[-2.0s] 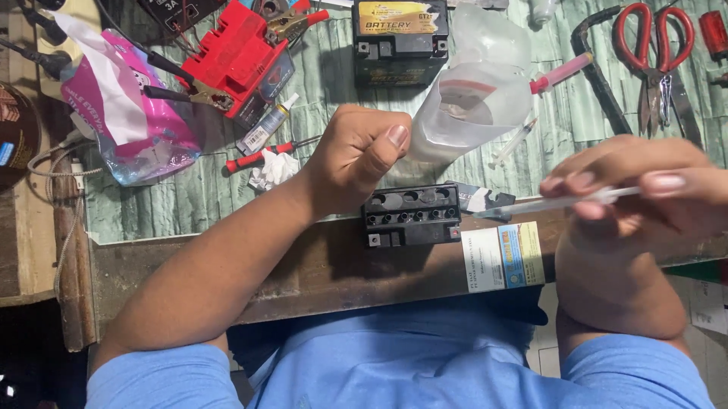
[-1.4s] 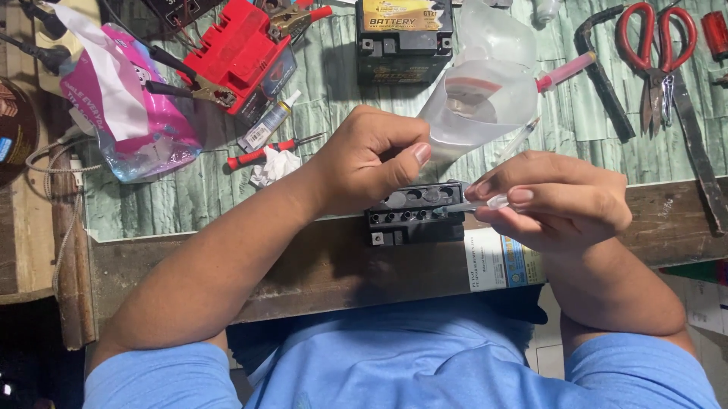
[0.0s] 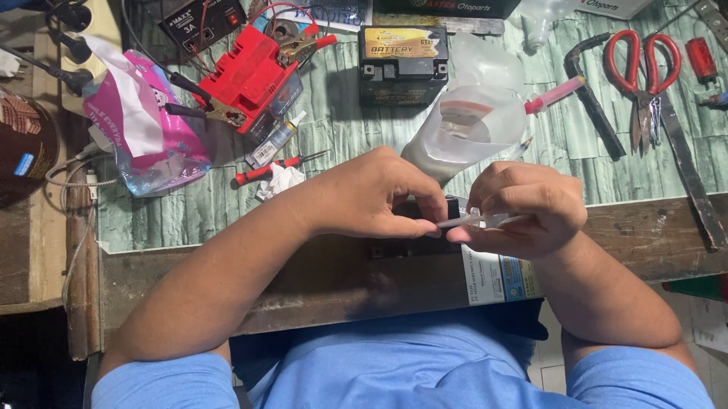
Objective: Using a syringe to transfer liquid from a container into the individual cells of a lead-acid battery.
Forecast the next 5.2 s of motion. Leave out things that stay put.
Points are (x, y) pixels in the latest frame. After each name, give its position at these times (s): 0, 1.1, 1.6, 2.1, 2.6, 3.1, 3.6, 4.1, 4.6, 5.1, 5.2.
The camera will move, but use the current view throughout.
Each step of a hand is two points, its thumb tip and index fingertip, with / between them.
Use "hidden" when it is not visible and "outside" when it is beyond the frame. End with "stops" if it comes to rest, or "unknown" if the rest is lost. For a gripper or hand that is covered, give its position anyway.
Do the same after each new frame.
thin clear syringe with white plunger: (469, 220) (463, 220) (463, 220) (465, 218) (470, 215) (479, 215) (495, 213) stops
left hand: (436, 228)/(450, 222) (429, 235)/(433, 220) (430, 232)/(434, 215) (430, 232)/(425, 211) (428, 232)/(419, 208) stops
right hand: (454, 228)/(487, 212) (466, 219)/(495, 215) (467, 219)/(502, 213) (476, 217)/(523, 209) (501, 214)/(543, 203) (523, 201)/(572, 199) (552, 186)/(625, 196) (558, 187)/(629, 197) (563, 195)/(626, 191) (558, 186)/(626, 192) (557, 186)/(627, 194)

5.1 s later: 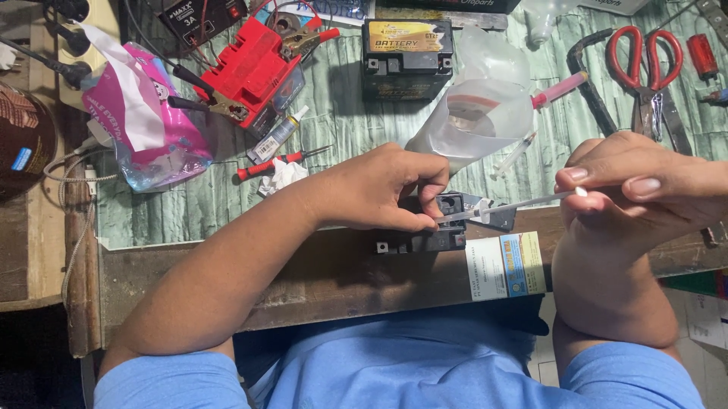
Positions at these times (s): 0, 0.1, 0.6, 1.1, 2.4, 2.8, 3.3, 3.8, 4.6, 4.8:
right hand: (565, 181)/(634, 186) (563, 181)/(635, 189) (564, 183)/(633, 192) (561, 183)/(632, 188) (563, 187)/(632, 194) (564, 187)/(631, 193) (561, 183)/(630, 191) (562, 187)/(626, 183) (469, 242)/(477, 183) (468, 244)/(474, 192)

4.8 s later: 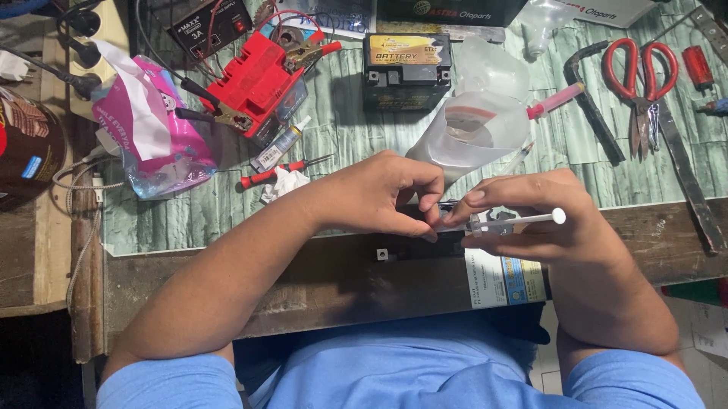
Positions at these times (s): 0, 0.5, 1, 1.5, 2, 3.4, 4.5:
thin clear syringe with white plunger: (489, 225) (488, 225) (478, 226) (468, 219) (487, 211) (611, 34) (583, 56)
left hand: (428, 230)/(417, 207) (436, 237)/(426, 204) (416, 195)/(388, 192) (410, 189)/(392, 195) (406, 209)/(389, 196) (447, 216)/(401, 209) (437, 200)/(402, 212)
right hand: (467, 251)/(472, 200) (466, 244)/(473, 203) (461, 239)/(468, 215) (439, 232)/(453, 212) (458, 226)/(474, 200) outside/(656, 25) outside/(618, 71)

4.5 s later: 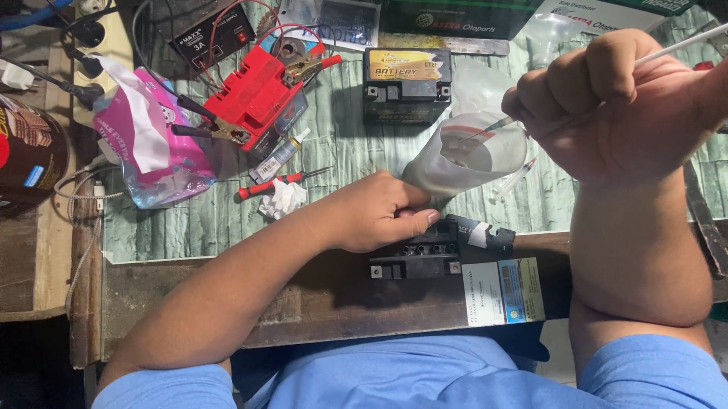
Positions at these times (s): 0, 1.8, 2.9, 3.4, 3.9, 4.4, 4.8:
thin clear syringe with white plunger: (580, 89) (633, 115) hidden hidden (435, 259) (437, 253) (438, 253)
left hand: (435, 218)/(399, 229) (412, 197)/(384, 213) (400, 203)/(382, 211) (404, 266)/(417, 250) (416, 265)/(412, 256) (411, 261)/(413, 255) (408, 259)/(414, 251)
right hand: outside/(619, 101) (717, 120)/(686, 104) (442, 274)/(425, 269) (434, 278)/(418, 278) (432, 281)/(416, 262) (454, 270)/(451, 258) (458, 267)/(457, 257)

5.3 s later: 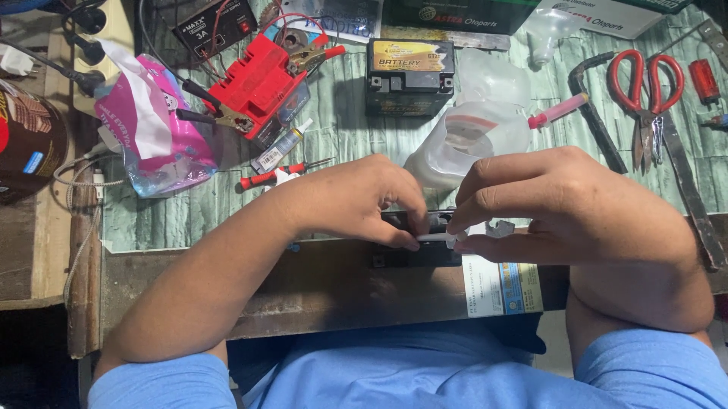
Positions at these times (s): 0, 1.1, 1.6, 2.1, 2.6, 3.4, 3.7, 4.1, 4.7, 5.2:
thin clear syringe with white plunger: (441, 237) (458, 233) (466, 232) stops
right hand: (462, 248)/(458, 237) (500, 250)/(492, 215) (532, 242)/(516, 203) (528, 242)/(518, 204) (524, 243)/(517, 206) (515, 244)/(515, 210) (522, 250)/(515, 209) stops

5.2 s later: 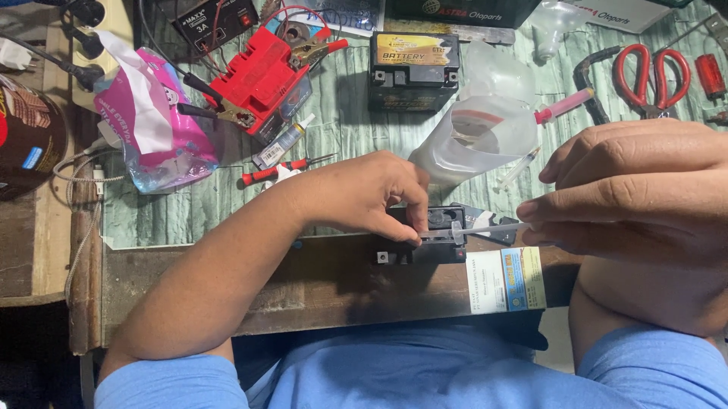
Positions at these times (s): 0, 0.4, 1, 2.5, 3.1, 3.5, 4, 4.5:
right hand: (527, 248)/(524, 205) (528, 246)/(524, 205) (520, 248)/(522, 206) (531, 247)/(525, 205) (508, 270)/(470, 196) (464, 256)/(434, 231) (456, 251)/(445, 242) (458, 255)/(440, 234)

